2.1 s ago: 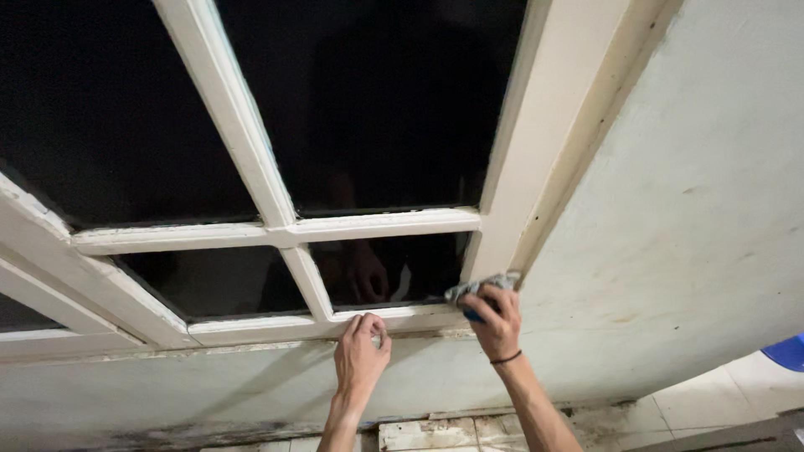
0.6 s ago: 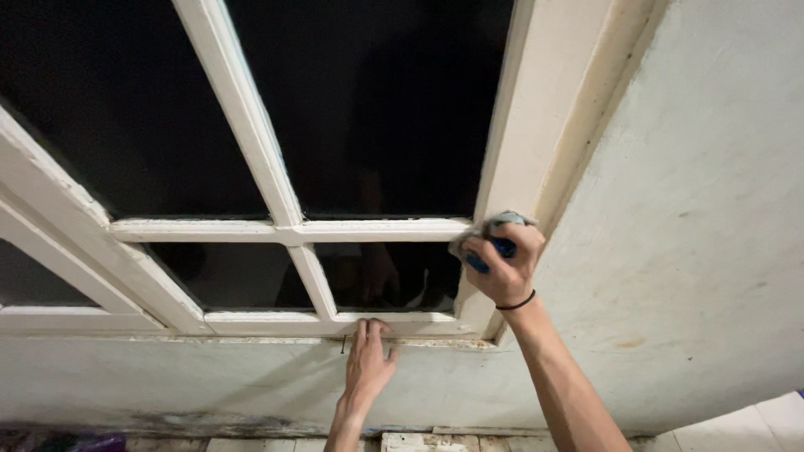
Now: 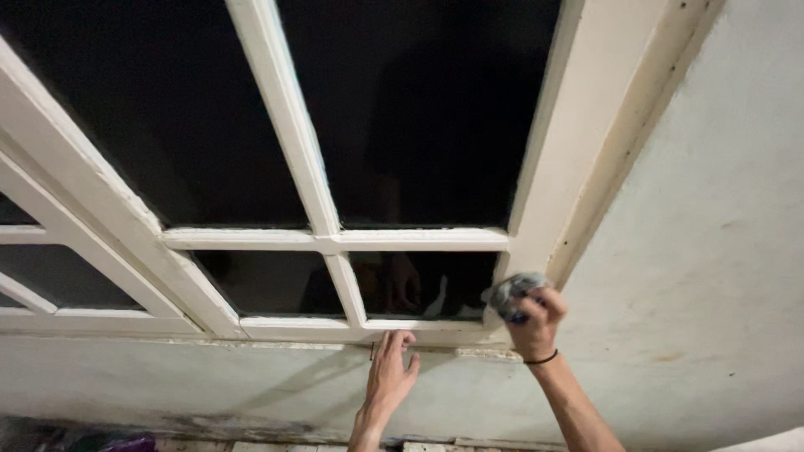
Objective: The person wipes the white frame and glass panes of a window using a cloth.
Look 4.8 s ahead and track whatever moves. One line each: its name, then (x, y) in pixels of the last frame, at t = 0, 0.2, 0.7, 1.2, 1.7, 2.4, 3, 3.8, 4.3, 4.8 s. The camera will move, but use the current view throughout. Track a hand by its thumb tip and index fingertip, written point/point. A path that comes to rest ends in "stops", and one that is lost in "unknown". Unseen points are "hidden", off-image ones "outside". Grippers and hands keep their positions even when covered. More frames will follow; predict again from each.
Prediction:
grey and blue cloth: (515, 295) (531, 265) (426, 242) (314, 272) (336, 304) (351, 298) (348, 257) (374, 332) (438, 331) (355, 328)
left hand: (417, 356)/(410, 340) (404, 355)/(400, 339) (373, 333)/(369, 322) (338, 332)/(328, 321) (345, 337)/(323, 312) (342, 310)/(333, 303) (342, 270)/(330, 255) (368, 347)/(369, 332) (428, 347)/(424, 324) (345, 337)/(334, 328)
right hand: (503, 299)/(519, 302) (527, 260)/(537, 265) (415, 255)/(409, 253) (320, 296)/(306, 285) (346, 322)/(335, 302) (371, 320)/(368, 307) (368, 281)/(368, 260) (383, 345)/(388, 340) (445, 343)/(451, 327) (360, 339)/(368, 325)

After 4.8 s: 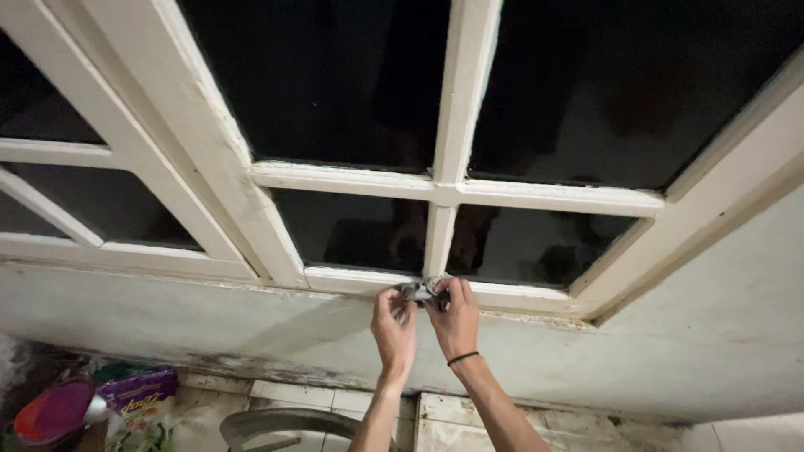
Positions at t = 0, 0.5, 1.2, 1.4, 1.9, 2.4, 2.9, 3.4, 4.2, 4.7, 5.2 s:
grey and blue cloth: (425, 293) (418, 280) (416, 237) (414, 242) (303, 219) (415, 220) (369, 223) (387, 234) (306, 221) (399, 248) (303, 236)
left hand: (413, 301)/(401, 291) (422, 290)/(405, 278) (440, 265)/(422, 236) (432, 272)/(421, 236) (307, 224)/(293, 203) (417, 229)/(401, 213) (357, 234)/(349, 213) (400, 259)/(391, 230) (317, 220)/(301, 216) (405, 258)/(408, 251) (310, 244)/(301, 238)
right hand: (430, 305)/(441, 290) (448, 314)/(448, 281) (501, 235)/(496, 224) (472, 210)/(466, 196) (459, 217)/(470, 183) (456, 216)/(467, 184) (459, 215)/(470, 187) (455, 215)/(470, 189) (458, 217)/(468, 190) (470, 210)/(467, 188) (480, 209)/(472, 185)

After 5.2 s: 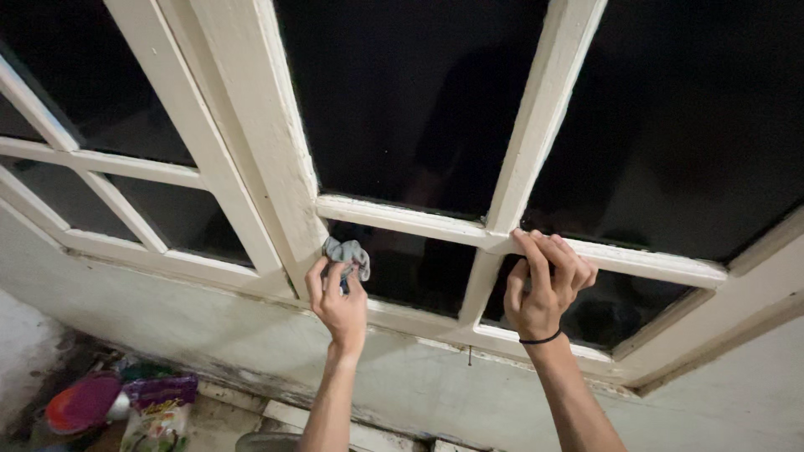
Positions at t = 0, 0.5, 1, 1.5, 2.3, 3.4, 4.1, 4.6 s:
grey and blue cloth: (347, 260) (446, 287) (348, 275) (439, 308) (427, 306) (459, 262) (353, 218) (468, 242)
left hand: (352, 268)/(345, 262) (448, 310)/(450, 291) (354, 287)/(346, 276) (449, 324)/(444, 313) (434, 319)/(438, 308) (472, 268)/(475, 255) (362, 222)/(354, 202) (482, 256)/(479, 235)

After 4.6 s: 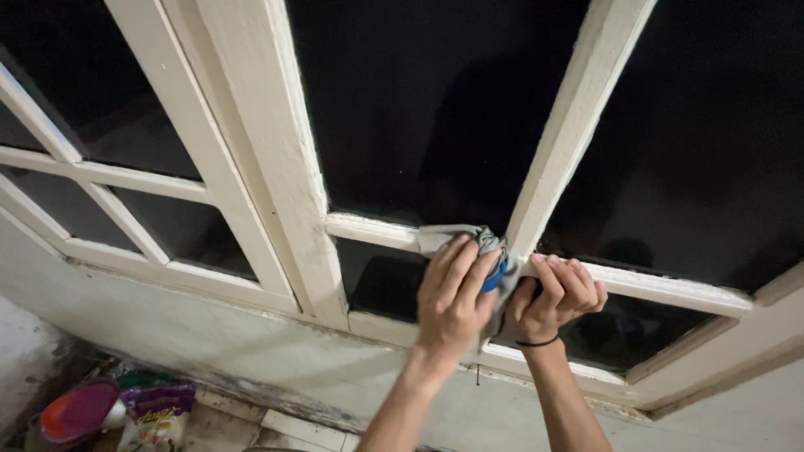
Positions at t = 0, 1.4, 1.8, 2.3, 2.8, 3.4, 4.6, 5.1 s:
grey and blue cloth: (477, 259) (342, 274) (288, 229) (316, 289) (302, 239) (320, 301) (320, 304) (308, 246)
left hand: (491, 273)/(489, 251) (331, 246)/(313, 244) (305, 229)/(285, 216) (336, 303)/(313, 281) (309, 236)/(282, 228) (335, 306)/(318, 304) (335, 307)/(310, 299) (329, 250)/(299, 239)

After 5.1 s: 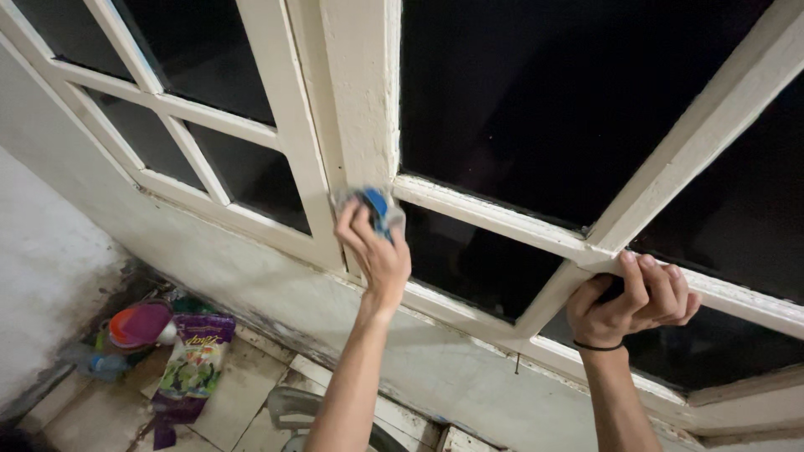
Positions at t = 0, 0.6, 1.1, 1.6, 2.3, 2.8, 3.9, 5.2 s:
grey and blue cloth: (373, 210) (424, 300) (362, 239) (372, 285) (367, 185) (383, 285) (447, 306) (515, 340)
left hand: (393, 217)/(365, 202) (440, 302)/(405, 288) (367, 242)/(346, 223) (384, 284)/(354, 274) (384, 195)/(347, 162) (403, 285)/(368, 277) (462, 315)/(432, 287) (519, 351)/(511, 326)
right hand: (612, 278)/(622, 258) (614, 274)/(622, 253) (614, 278)/(621, 254) (617, 279)/(624, 256) (617, 280)/(625, 256) (613, 278)/(622, 254) (774, 345)/outside (596, 357)/(613, 342)

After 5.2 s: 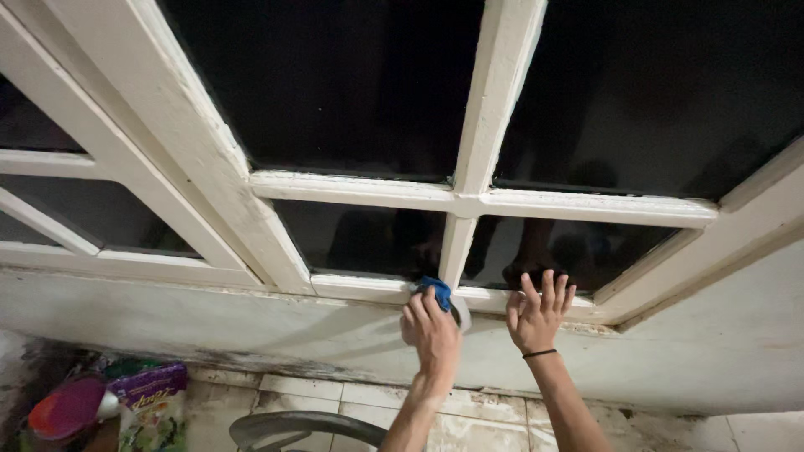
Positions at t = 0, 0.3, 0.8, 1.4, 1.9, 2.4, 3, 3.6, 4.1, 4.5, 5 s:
grey and blue cloth: (438, 300) (438, 293) (443, 262) (441, 286) (490, 247) (516, 255) (484, 246) (552, 295) (486, 261) (557, 268) (555, 255)
left hand: (446, 309)/(431, 288) (438, 302)/(427, 285) (444, 259)/(428, 254) (443, 288)/(427, 275) (489, 252)/(466, 241) (471, 262)/(471, 253) (460, 230)/(437, 197) (469, 232)/(437, 187) (472, 228)/(439, 191) (462, 223)/(427, 188) (473, 231)/(440, 193)
right hand: (517, 291)/(525, 273) (457, 335)/(461, 316) (461, 274)/(467, 254) (458, 295)/(460, 280) (512, 246)/(520, 239) (531, 264)/(518, 244) (482, 248)/(479, 231) (547, 295)/(554, 284) (474, 264)/(480, 239) (537, 263)/(591, 249) (535, 256)/(548, 230)

